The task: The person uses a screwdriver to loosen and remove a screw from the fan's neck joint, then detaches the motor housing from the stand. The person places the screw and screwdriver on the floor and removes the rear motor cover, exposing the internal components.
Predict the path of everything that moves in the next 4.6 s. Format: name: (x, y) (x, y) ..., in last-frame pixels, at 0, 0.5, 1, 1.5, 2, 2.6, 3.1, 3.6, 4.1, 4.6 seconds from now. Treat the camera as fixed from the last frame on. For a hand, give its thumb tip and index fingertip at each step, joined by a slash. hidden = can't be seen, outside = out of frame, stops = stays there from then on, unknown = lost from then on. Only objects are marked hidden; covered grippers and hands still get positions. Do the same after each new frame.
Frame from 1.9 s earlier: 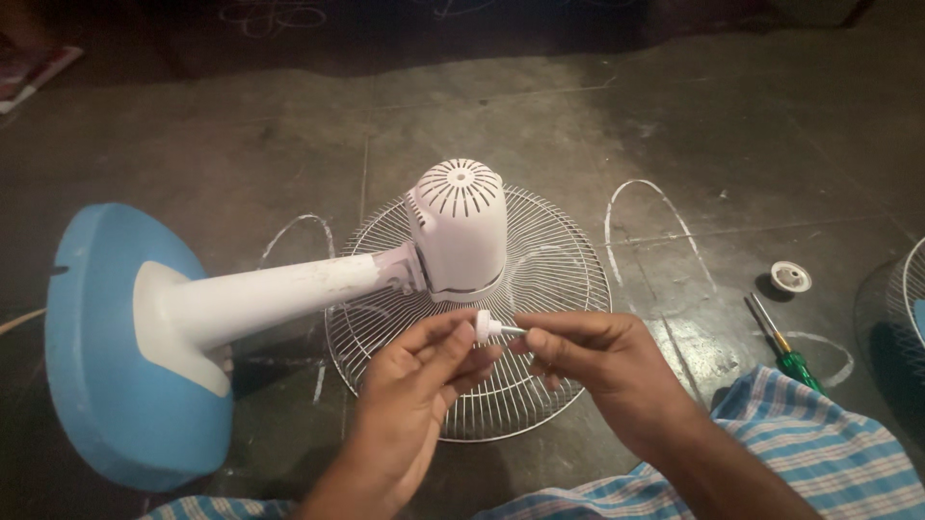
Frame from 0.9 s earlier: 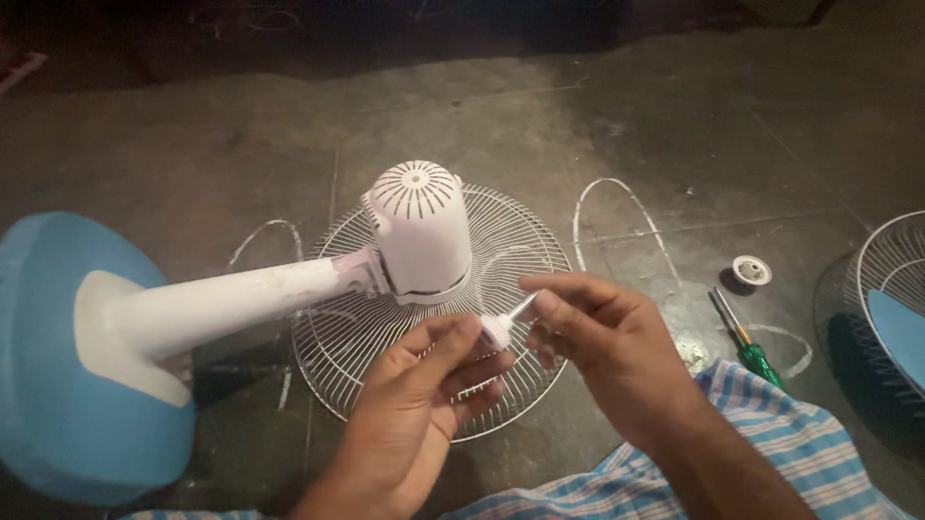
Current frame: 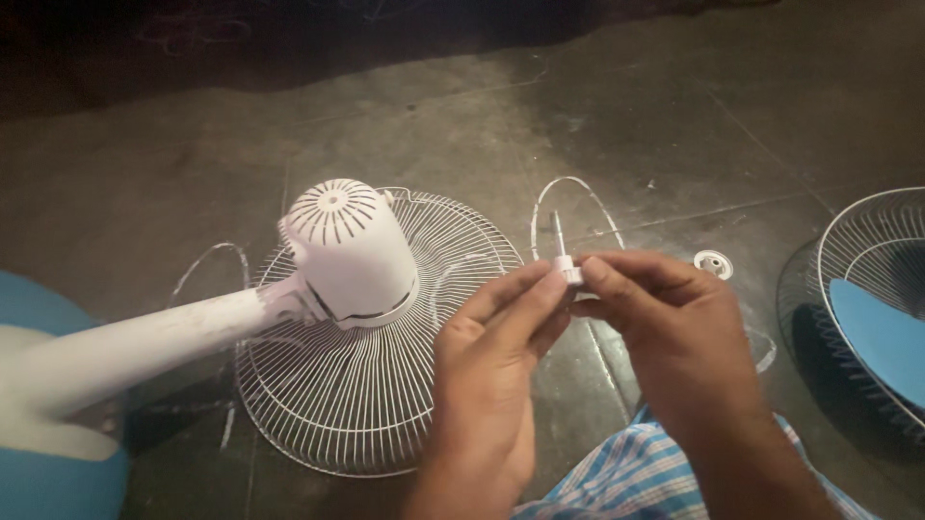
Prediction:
screw with white knob head: (564, 256) (619, 252) (644, 276) hidden hidden hidden hidden (644, 263) stops
left hand: (548, 286)/(550, 271) (628, 266)/(622, 259) (645, 281)/(639, 278) (642, 289)/(634, 305) (637, 313)/(629, 308) (565, 281)/(575, 288) (317, 304)/(386, 291) (86, 366)/(229, 327) (146, 359)/(246, 342) (221, 326)/(249, 315)
right hand: (599, 272)/(581, 262) (651, 259)/(636, 258) (652, 279)/(652, 270) (618, 271)/(647, 282) (617, 273)/(655, 281) (640, 233)/(685, 246) (717, 201)/(611, 219) (686, 228)/(557, 231) (585, 256)/(483, 265) (547, 264)/(454, 280)

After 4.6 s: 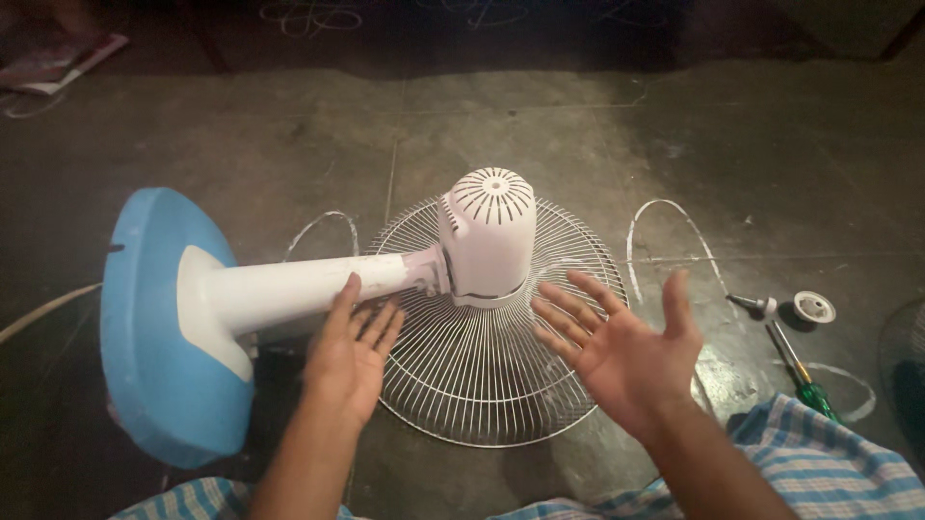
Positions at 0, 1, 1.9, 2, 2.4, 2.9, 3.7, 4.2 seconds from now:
white fan stand with blue base: (224, 306) (207, 296) (205, 298) (202, 300) (163, 307) (137, 313) (152, 312) (144, 300)
left hand: (349, 287)/(358, 284) (390, 299)/(396, 240) (380, 293)/(396, 249) (378, 296)/(395, 247) (346, 300)/(362, 244) (318, 313)/(345, 256) (291, 332)/(303, 267) (273, 333)/(310, 273)
right hand: (683, 270)/(566, 277) (460, 294)/(467, 200) (469, 302)/(469, 200) (468, 302)/(469, 202) (469, 301)/(471, 202) (461, 304)/(460, 203) stops

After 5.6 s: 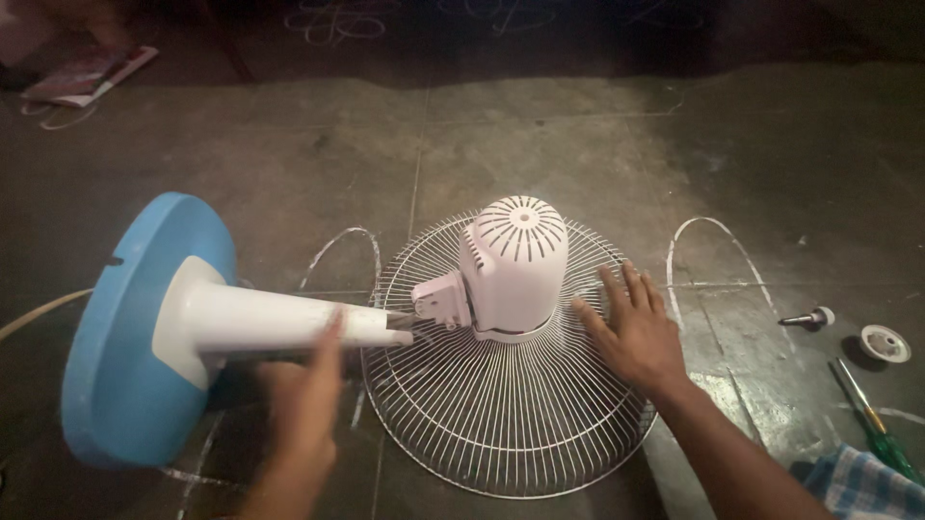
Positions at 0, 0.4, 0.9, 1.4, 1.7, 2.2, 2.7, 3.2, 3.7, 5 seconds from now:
white fan stand with blue base: (199, 318) (195, 312) (188, 273) (182, 275) (181, 284) stops
fan motor with rear wire grille: (512, 339) (507, 341) (484, 368) (475, 385) (468, 380) stops
white vented motor cover: (516, 264) (512, 265) (484, 292) (464, 309) (458, 309) (458, 309) (451, 313) (446, 310) (441, 308) (457, 291)
white plastic oscillation pin: hidden hidden (535, 282) (535, 282) (535, 282) (535, 282) (539, 279) (542, 275) (546, 272) (668, 401)
left hand: (345, 326)/(285, 357) (254, 287)/(245, 299) (240, 262)/(232, 267) (252, 264)/(250, 270) (303, 290)/(274, 307) (434, 309)/(386, 255) (442, 317)/(392, 260) (493, 350)/(387, 263) (487, 348)/(382, 265) (551, 340)/(581, 327)
right hand: (578, 308)/(609, 267) (570, 317)/(613, 269) (543, 359)/(604, 321) (521, 383)/(592, 355) (517, 384)/(591, 352) (551, 319)/(565, 273) (509, 299)/(509, 264) (506, 270)/(504, 284) (542, 256)/(539, 269) (612, 352)/(570, 352)

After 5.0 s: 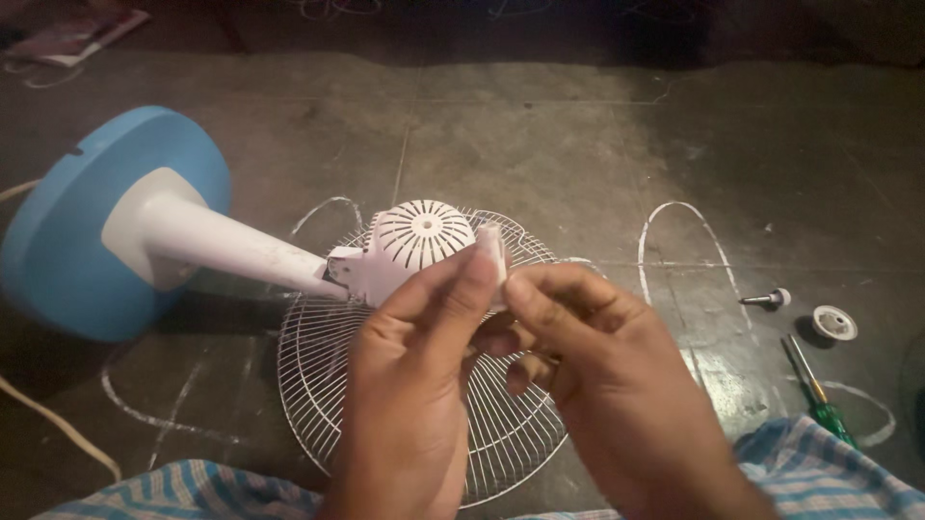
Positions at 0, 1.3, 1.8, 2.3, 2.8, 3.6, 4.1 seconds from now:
white plastic oscillation pin: (491, 254) (514, 252) (605, 255) (741, 231) (798, 268) (737, 349) (741, 350)
left hand: (472, 267)/(506, 263) (498, 291)/(508, 253) (590, 302)/(574, 262) (721, 274)/(690, 244) (792, 299)/(769, 282) (733, 372)/(720, 362) (728, 387)/(695, 361)
right hand: (532, 287)/(501, 291) (550, 309)/(532, 284) (631, 322)/(619, 287) (757, 297)/(732, 275) (816, 321)/(791, 308) (746, 387)/(723, 377) (748, 371)/(740, 364)

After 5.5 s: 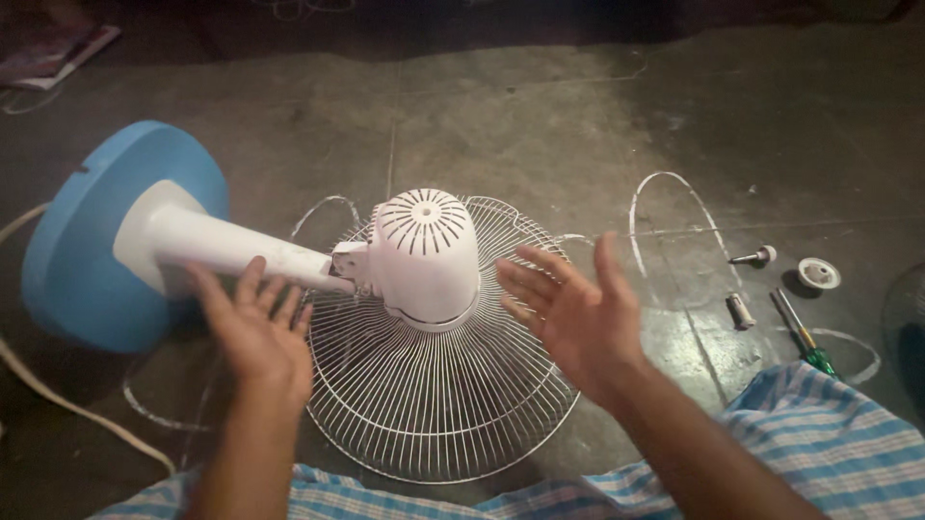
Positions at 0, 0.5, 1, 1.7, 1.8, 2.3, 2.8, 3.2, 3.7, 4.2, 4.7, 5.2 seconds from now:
white vented motor cover: (426, 256) (426, 256) (416, 256) (411, 257) (411, 255) (410, 251) (407, 245) (405, 230) (406, 229) (433, 226) (468, 238) (520, 259)
left hand: (193, 276)/(268, 257) (349, 269)/(349, 261) (447, 306)/(370, 262) (446, 311)/(365, 279) (445, 311)/(363, 280) (444, 307)/(360, 276) (443, 304)/(355, 269) (439, 298)/(347, 256) (445, 302)/(352, 257) (458, 324)/(383, 262) (405, 308)/(435, 273) (431, 311)/(474, 285)
right hand: (611, 236)/(516, 250) (526, 233)/(469, 235) (439, 318)/(444, 241) (432, 320)/(446, 241) (434, 318)/(447, 239) (432, 315)/(448, 241) (431, 310)/(446, 234) (427, 307)/(443, 220) (433, 308)/(451, 213) (467, 312)/(480, 211) (532, 315)/(555, 195) (606, 320)/(605, 233)

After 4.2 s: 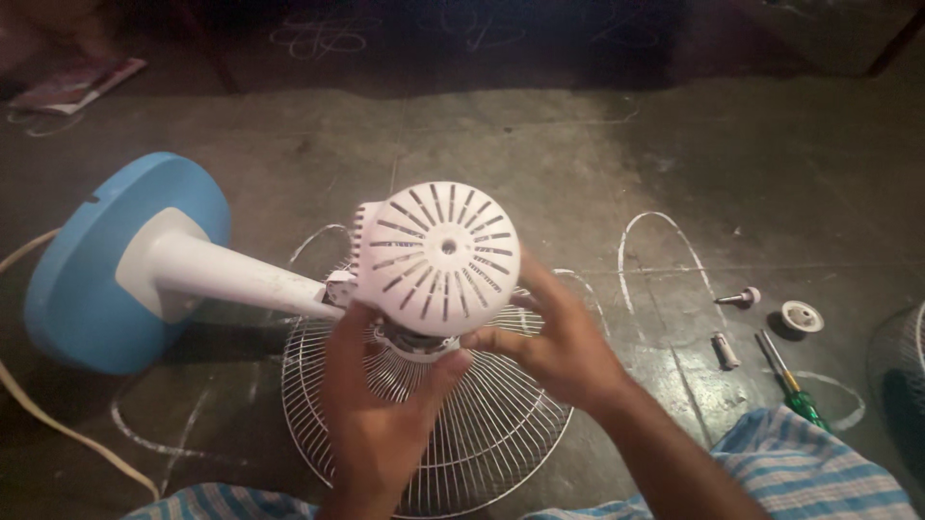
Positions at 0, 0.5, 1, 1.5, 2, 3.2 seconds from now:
white vented motor cover: (438, 260) (471, 273) (520, 294) (547, 300) (577, 342) (703, 277)
left hand: (459, 356)/(388, 293) (408, 339)/(438, 305) (433, 342)/(475, 317) (476, 349)/(492, 308) (574, 368)/(531, 314) (684, 331)/(626, 261)
right hand: (468, 343)/(482, 246) (531, 349)/(554, 234) (603, 356)/(602, 271) (648, 304)/(610, 275) (663, 308)/(629, 279) (820, 247)/(722, 245)

